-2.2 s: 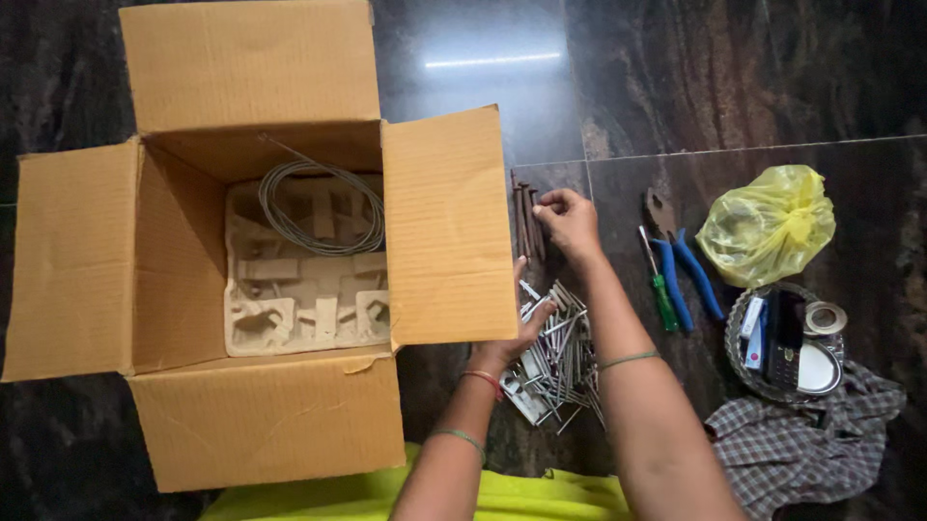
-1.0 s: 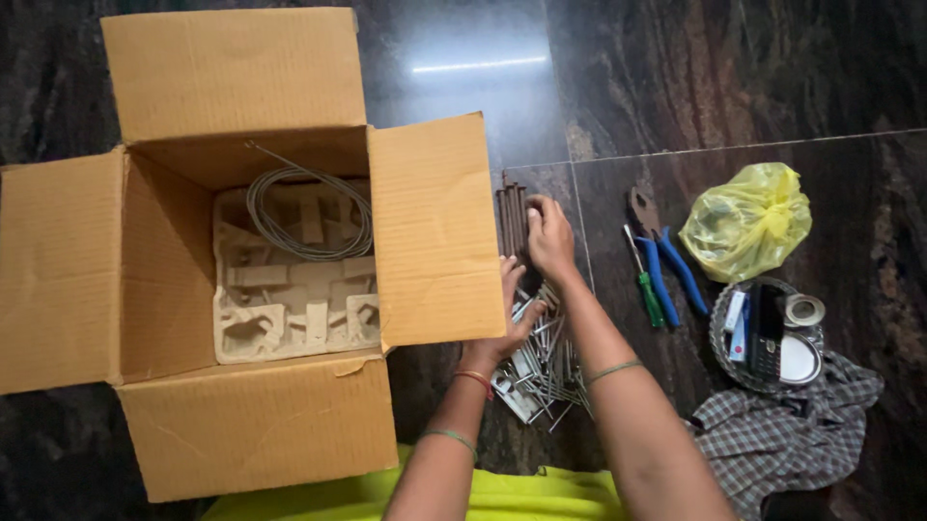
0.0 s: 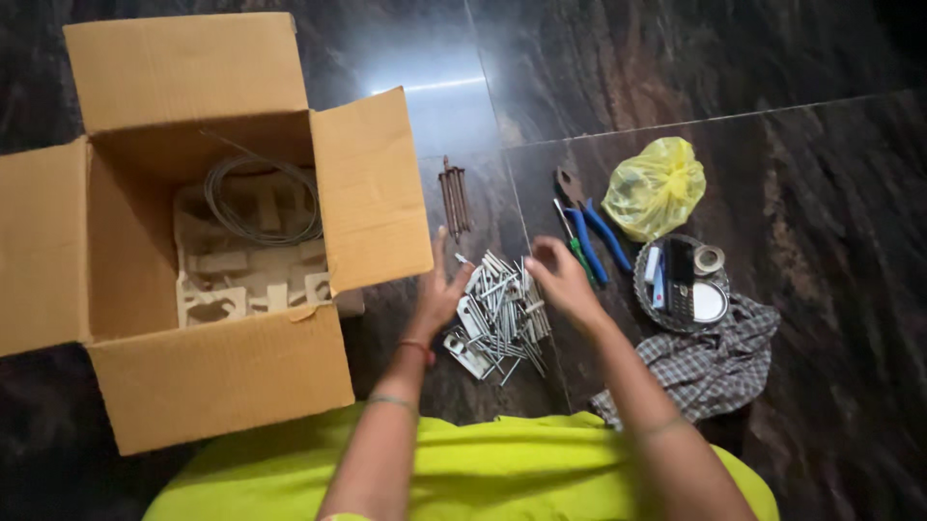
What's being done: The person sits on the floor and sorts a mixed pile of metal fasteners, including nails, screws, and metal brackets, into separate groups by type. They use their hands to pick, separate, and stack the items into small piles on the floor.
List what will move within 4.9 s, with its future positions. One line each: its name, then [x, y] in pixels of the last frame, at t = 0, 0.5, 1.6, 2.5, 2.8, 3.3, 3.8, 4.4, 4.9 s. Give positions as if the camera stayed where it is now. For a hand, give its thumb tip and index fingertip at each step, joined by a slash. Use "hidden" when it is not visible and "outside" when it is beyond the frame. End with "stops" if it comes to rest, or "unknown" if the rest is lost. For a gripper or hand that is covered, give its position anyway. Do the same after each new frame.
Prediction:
silver metal bracket: [466, 355] [466, 355] [466, 355] [475, 365] [483, 352] [520, 322] [475, 329] [450, 324] [449, 322]
left hand: [470, 266]/[440, 228] [444, 323]/[443, 300] [446, 306]/[460, 304] [438, 302]/[459, 300] [443, 303]/[461, 304] [475, 315]/[473, 310] [457, 319]/[473, 316] [432, 309]/[449, 310] [429, 305]/[444, 307]
right hand: [528, 262]/[534, 244] [529, 332]/[533, 313] [491, 371]/[503, 366] [497, 372]/[503, 361] [506, 359]/[514, 347] [537, 317]/[544, 312] [532, 323]/[530, 320] [536, 314]/[528, 287] [512, 337]/[485, 328]

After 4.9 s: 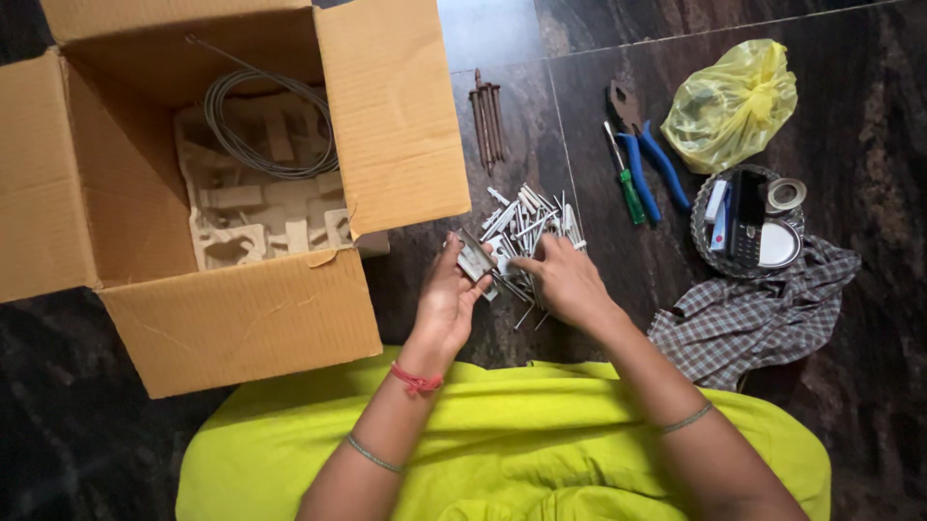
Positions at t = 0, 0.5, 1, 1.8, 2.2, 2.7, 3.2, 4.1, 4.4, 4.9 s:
silver metal bracket: [474, 258] [475, 257] [475, 256] [480, 253] [480, 252] [483, 254] [492, 256] [517, 264] [519, 262] [499, 267]
silver metal bracket: hidden hidden hidden hidden [512, 250] [521, 250] [540, 231] [526, 261] [525, 256] [500, 265]
left hand: [452, 238]/[468, 241] [452, 239]/[467, 239] [453, 237]/[470, 241] [456, 239]/[476, 240] [457, 238]/[475, 239] [462, 237]/[479, 240] [474, 238]/[492, 240] [502, 251]/[533, 263] [510, 258]/[527, 258] [498, 259]/[508, 253]
right hand: [541, 274]/[512, 264] [508, 288]/[498, 260] [517, 287]/[498, 270] [518, 295]/[498, 271] [519, 271]/[519, 253] [530, 255]/[528, 240] [549, 234]/[544, 230] [531, 281]/[533, 264] [528, 282]/[533, 262] [560, 256]/[560, 246]

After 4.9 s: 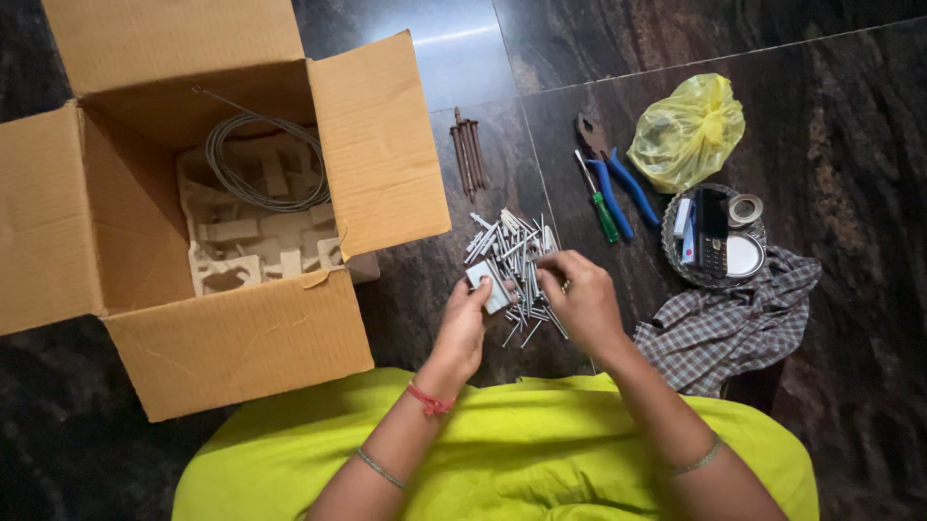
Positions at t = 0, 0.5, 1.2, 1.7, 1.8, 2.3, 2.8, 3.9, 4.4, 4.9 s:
silver metal bracket: [487, 288] [460, 285] [472, 286] [473, 286] [473, 286] [474, 279] [478, 277] [489, 279] [490, 287] [493, 288]
silver metal bracket: [487, 287] [460, 283] [472, 285] [473, 286] [473, 286] [474, 279] [478, 277] [489, 279] hidden hidden
silver metal bracket: hidden hidden hidden hidden hidden [526, 278] [524, 266] [537, 255] [497, 281] [496, 283]
left hand: [485, 281]/[494, 275] [455, 276]/[460, 271] [462, 272]/[468, 271] [465, 273]/[471, 272] [464, 272]/[470, 271] [463, 267]/[471, 266] [466, 265]/[474, 265] [472, 266]/[486, 266] [477, 269]/[492, 264] [483, 269]/[502, 270]
right hand: [541, 274]/[540, 265] [525, 279]/[528, 266] [504, 293]/[506, 264] [494, 300]/[491, 260] [495, 302]/[494, 263] [524, 264]/[519, 258] [529, 261]/[526, 252] [545, 249]/[540, 245] [510, 282]/[507, 271] [507, 285]/[497, 272]

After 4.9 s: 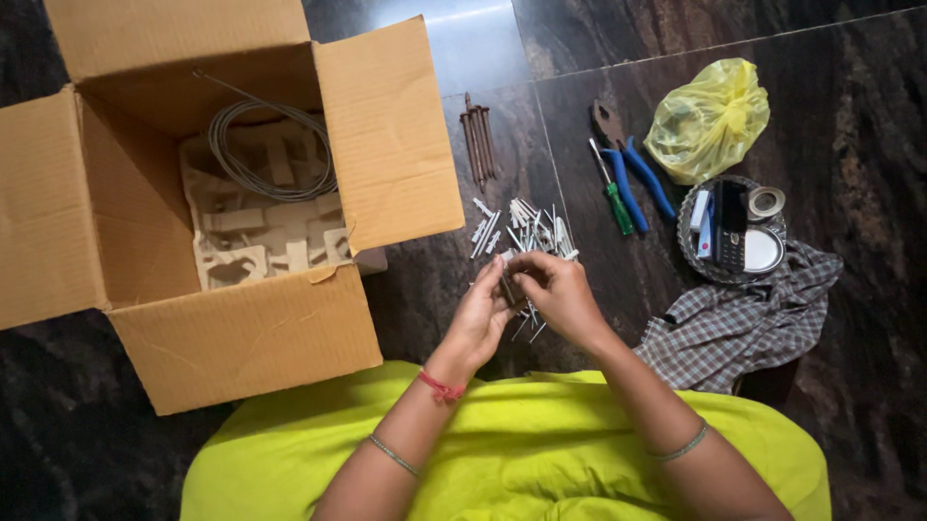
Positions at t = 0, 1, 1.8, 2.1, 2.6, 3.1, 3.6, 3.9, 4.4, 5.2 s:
silver metal bracket: [505, 281] [487, 273] [485, 274] [485, 272] [473, 268] [475, 268] [492, 283] [501, 279] [499, 280] [508, 286]
silver metal bracket: [508, 275] [487, 271] [485, 272] [485, 272] [473, 268] [475, 268] [492, 283] [501, 279] [499, 280] hidden
silver metal bracket: hidden hidden hidden hidden hidden hidden [542, 269] [566, 247] [551, 277] [510, 284]
left hand: [495, 261]/[515, 262] [485, 259]/[492, 256] [484, 258]/[489, 256] [483, 258]/[488, 256] [463, 251]/[472, 251] [460, 251]/[471, 250] [491, 268]/[496, 266] [501, 267]/[505, 261] stops
right hand: [521, 278]/[510, 264] [558, 257]/[557, 245] [532, 279]/[528, 246] [542, 274]/[546, 251] [537, 266]/[545, 259] [510, 313]/[498, 302] [545, 269]/[543, 258] [572, 253]/[580, 240] [546, 278]/[543, 264] [524, 292]/[527, 281]

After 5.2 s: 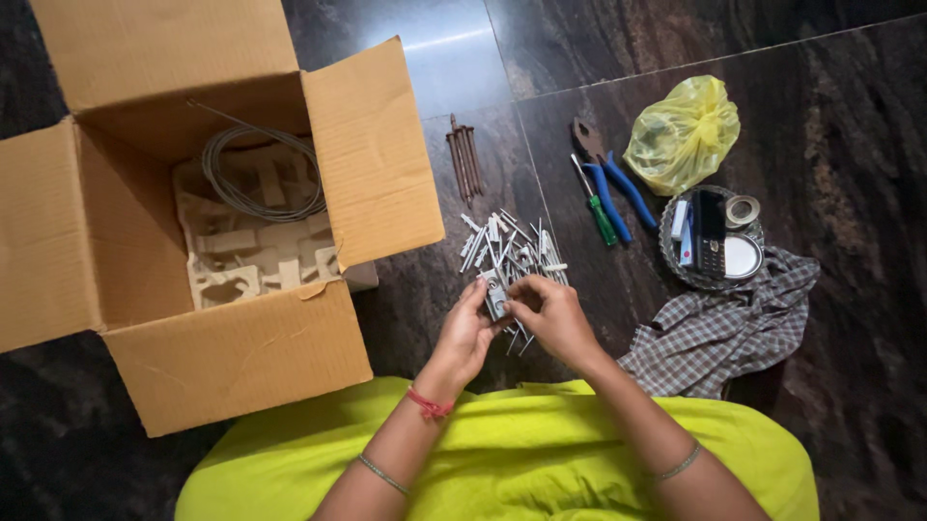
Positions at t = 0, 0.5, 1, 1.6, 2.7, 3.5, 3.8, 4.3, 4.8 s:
silver metal bracket: [494, 298] [481, 296] [485, 294] [486, 296] [484, 297] [489, 295] [488, 296] [478, 287] [480, 286]
silver metal bracket: [495, 297] [481, 296] [485, 294] [486, 296] [484, 297] [489, 295] [488, 296] [478, 287] [480, 283]
silver metal bracket: hidden hidden hidden hidden hidden hidden hidden [531, 267] [502, 291]
right hand: [509, 304]/[512, 293] [563, 261]/[563, 252] [552, 273]/[548, 258] [549, 277]/[524, 246] [541, 267]/[534, 257] [537, 281]/[521, 257] [536, 283]/[524, 253] [537, 271]/[534, 258] [513, 287]/[511, 262]

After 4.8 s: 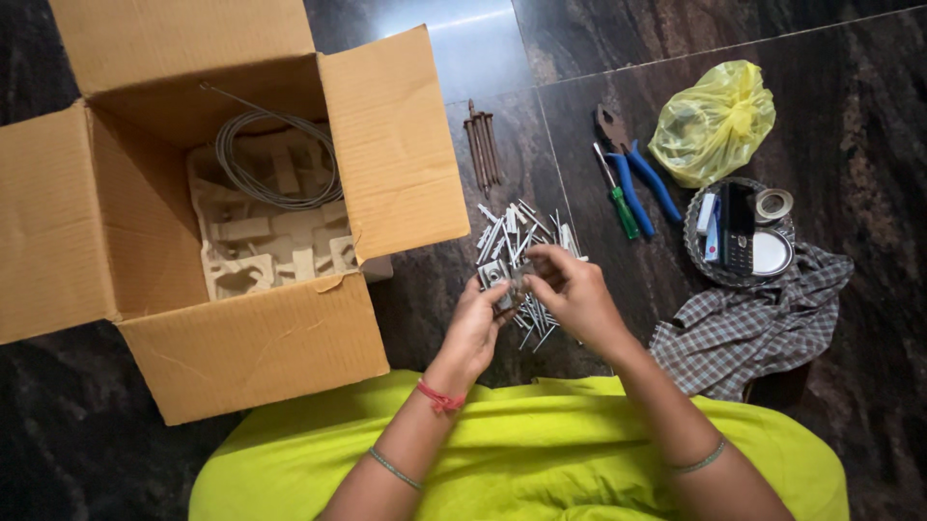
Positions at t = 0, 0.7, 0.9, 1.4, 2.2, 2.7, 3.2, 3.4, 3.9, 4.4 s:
silver metal bracket: [517, 284] [504, 288] stops
left hand: [503, 282]/[503, 271] [488, 267]/[504, 266] [487, 268]/[501, 265] [488, 266]/[502, 268] [486, 265]/[501, 267] [489, 267]/[499, 268] [478, 265]/[497, 267] stops
right hand: [529, 280]/[527, 255] [515, 293]/[515, 263] [511, 301]/[508, 273] [510, 302]/[507, 269] [510, 301]/[510, 264] [508, 306]/[508, 281] [517, 285]/[515, 274] [513, 286]/[511, 275] [507, 293]/[506, 280] [525, 271]/[514, 266]

